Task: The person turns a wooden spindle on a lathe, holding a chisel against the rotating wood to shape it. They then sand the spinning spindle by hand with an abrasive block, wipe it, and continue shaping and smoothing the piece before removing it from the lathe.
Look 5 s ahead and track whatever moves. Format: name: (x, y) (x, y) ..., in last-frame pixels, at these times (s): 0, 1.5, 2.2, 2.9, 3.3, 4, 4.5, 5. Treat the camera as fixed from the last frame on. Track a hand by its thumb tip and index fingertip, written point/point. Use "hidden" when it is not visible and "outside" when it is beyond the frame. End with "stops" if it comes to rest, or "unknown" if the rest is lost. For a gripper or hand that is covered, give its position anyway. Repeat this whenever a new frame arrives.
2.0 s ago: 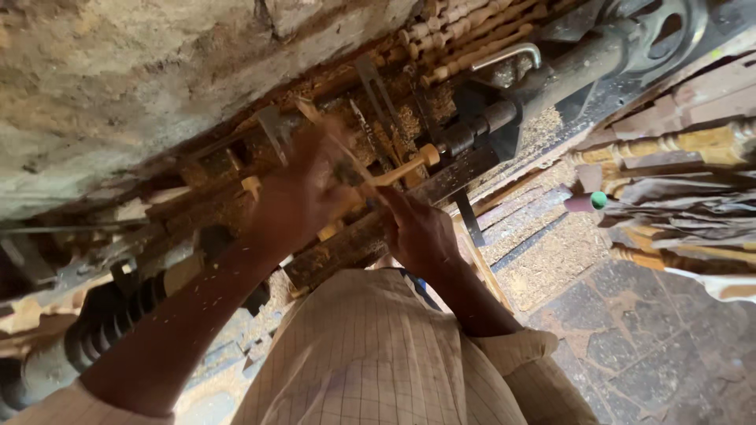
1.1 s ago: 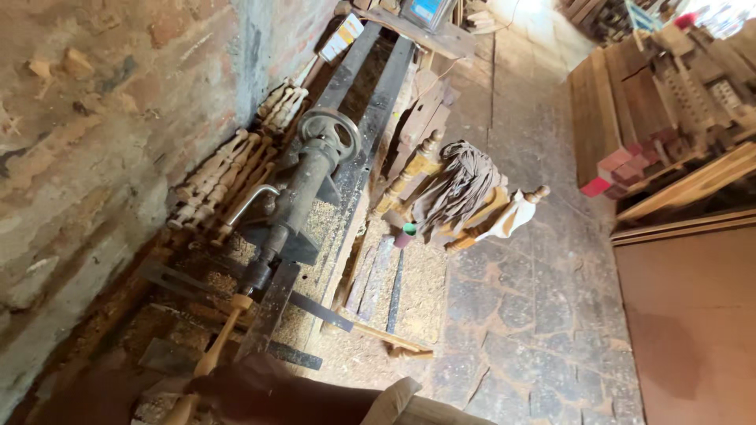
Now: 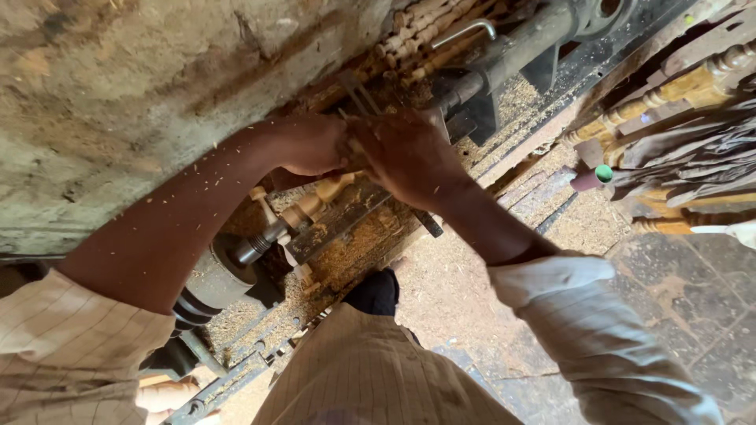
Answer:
folded tan sandpaper strip: (352, 144) (342, 179) (359, 170) (358, 161) (361, 171) (371, 177) (390, 185) (393, 162)
left hand: (350, 161)/(359, 153) (311, 207)/(334, 169) (350, 174)/(354, 140) (346, 163)/(343, 161) (344, 171)/(341, 169) (352, 164)/(355, 157) (378, 166)/(361, 160) (374, 140)/(360, 144)
right hand: (363, 164)/(351, 135) (358, 203)/(349, 179) (367, 197)/(363, 159) (376, 175)/(371, 158) (360, 180)/(383, 169) (390, 179)/(421, 160) (440, 258)/(441, 253) (443, 180)/(394, 160)

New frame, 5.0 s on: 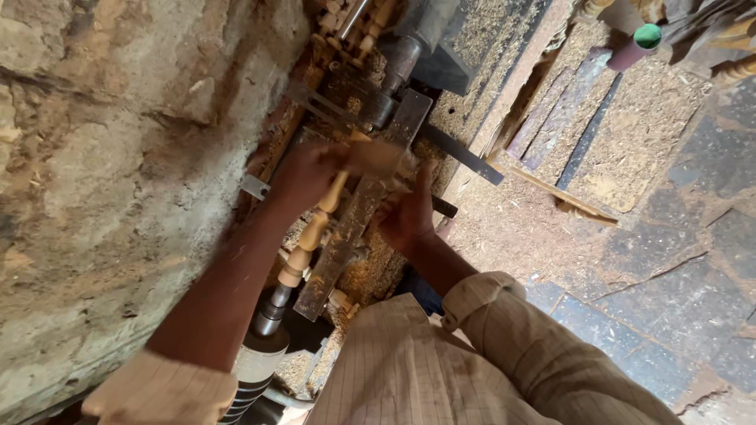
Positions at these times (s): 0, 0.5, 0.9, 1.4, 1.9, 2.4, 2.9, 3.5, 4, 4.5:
folded tan sandpaper strip: (376, 159) (295, 189) (317, 144) (287, 173) (343, 213) (321, 152) (294, 191) (332, 152) (338, 144) (340, 133)
left hand: (343, 151)/(337, 154) (321, 181)/(319, 170) (337, 162)/(325, 151) (313, 178)/(316, 183) (340, 212)/(340, 202) (343, 171)/(342, 154) (318, 200)/(319, 198) (334, 185)/(333, 190) (341, 172)/(337, 159) (344, 163)/(348, 152)
right hand: (434, 156)/(375, 158) (421, 143)/(349, 151) (423, 144)/(365, 140) (422, 154)/(359, 146) (414, 158)/(397, 149) (415, 141)/(379, 153) (414, 162)/(352, 154) (412, 171)/(375, 164) (407, 143)/(367, 149) (393, 133)/(362, 148)

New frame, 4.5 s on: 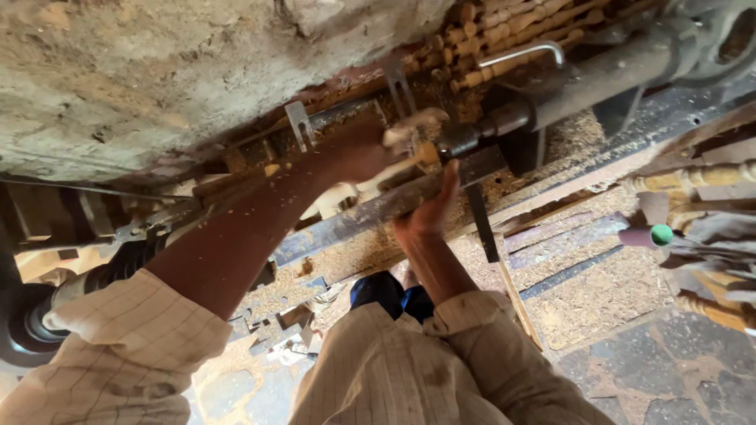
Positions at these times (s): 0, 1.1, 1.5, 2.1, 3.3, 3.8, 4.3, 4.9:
folded tan sandpaper strip: (412, 129) (370, 147) (396, 177) (416, 170) (343, 161) (353, 174) (363, 186) (370, 186)
left hand: (397, 155)/(404, 148) (358, 167)/(351, 163) (363, 180)/(369, 183) (375, 164)/(390, 165) (316, 157)/(305, 116) (366, 187)/(372, 187) (348, 177)/(353, 177) (339, 190)/(343, 190)
right hand: (457, 163)/(420, 155) (438, 169)/(400, 163) (427, 176)/(396, 168) (420, 177)/(398, 159) (371, 194)/(369, 166) (385, 218)/(378, 195) (373, 219)/(353, 184) (358, 212)/(339, 183)

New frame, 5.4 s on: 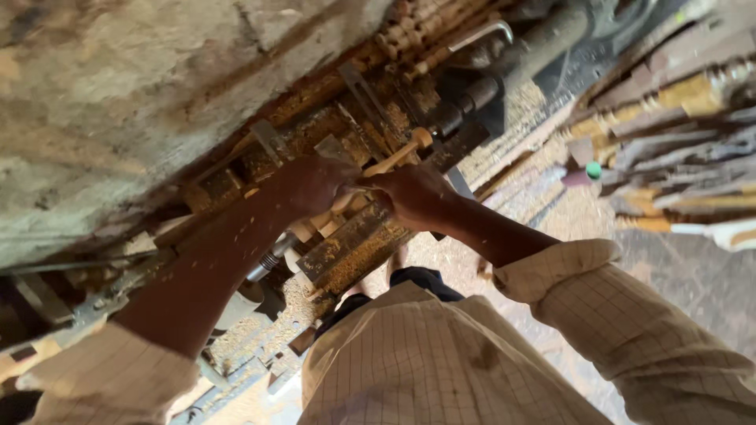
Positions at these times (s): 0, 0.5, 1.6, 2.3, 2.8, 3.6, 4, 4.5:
folded tan sandpaper strip: (364, 187) (370, 176) (357, 184) (396, 146) (402, 156) (317, 149) (348, 184) (311, 120)
left hand: (348, 194)/(349, 192) (354, 180)/(347, 175) (341, 190)/(324, 173) (377, 136)/(364, 131) (371, 156)/(377, 156) (342, 157)/(329, 140) (359, 176)/(346, 178) (332, 161)/(317, 144)
right hand: (382, 203)/(355, 184) (384, 185)/(385, 168) (372, 195)/(390, 192) (409, 155)/(415, 152) (430, 192)/(434, 172) (425, 169)/(368, 156) (399, 173)/(359, 163) (396, 172)/(366, 164)

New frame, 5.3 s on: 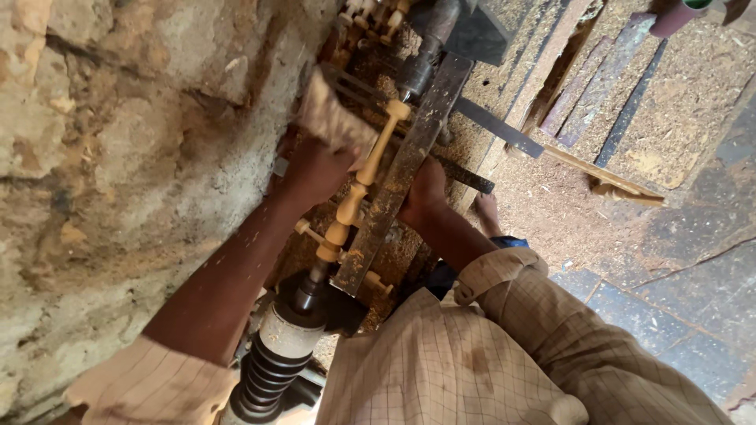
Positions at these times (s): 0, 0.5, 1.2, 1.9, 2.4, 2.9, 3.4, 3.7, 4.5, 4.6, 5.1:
folded tan sandpaper strip: (332, 118) (404, 197) (392, 138) (342, 114) (371, 172) (387, 136) (344, 142) (351, 143) (377, 139) (374, 135) (321, 103)
left hand: (355, 151)/(343, 166) (367, 178)/(380, 169) (372, 143)/(379, 146) (355, 147)/(347, 148) (372, 166)/(371, 172) (387, 133)/(379, 156) (357, 168)/(351, 169) (362, 169)/(349, 188) (368, 153)/(379, 148) (371, 149)/(380, 142) (357, 135)/(363, 144)
right hand: (413, 147)/(387, 148) (408, 159)/(383, 160) (416, 147)/(388, 143) (421, 123)/(398, 134) (425, 147)/(392, 157) (429, 137)/(404, 142) (426, 139)/(398, 152) (427, 135)/(398, 154) (422, 141)/(401, 146) (424, 141)/(403, 146) (416, 167)/(425, 131)

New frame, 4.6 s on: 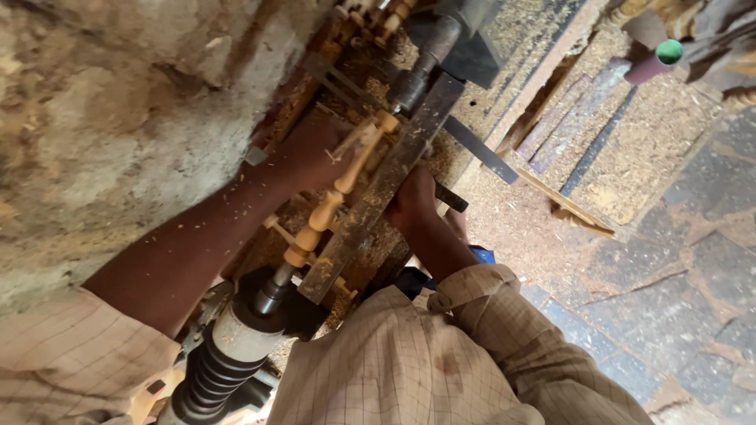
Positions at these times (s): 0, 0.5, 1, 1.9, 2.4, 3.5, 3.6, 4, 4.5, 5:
folded tan sandpaper strip: (354, 139) (304, 100) (315, 168) (341, 161) (343, 161) (333, 153) (344, 155) (350, 200) (362, 200) (358, 204)
left hand: (350, 153)/(360, 147) (337, 138)/(342, 148) (341, 205)/(331, 219) (389, 202)/(392, 201) (396, 201)/(400, 198) (342, 184)/(354, 152) (347, 186)/(351, 157) (334, 215)/(328, 203) (327, 187)/(338, 177) (323, 206)/(335, 192)
right hand: (403, 151)/(383, 153) (394, 183)/(407, 149) (377, 201)/(356, 180) (390, 205)/(357, 170) (389, 205)/(359, 176) (354, 214)/(341, 197) (364, 215)/(361, 204) (372, 226)/(371, 209) (375, 223)/(373, 207) (397, 239)/(375, 205)

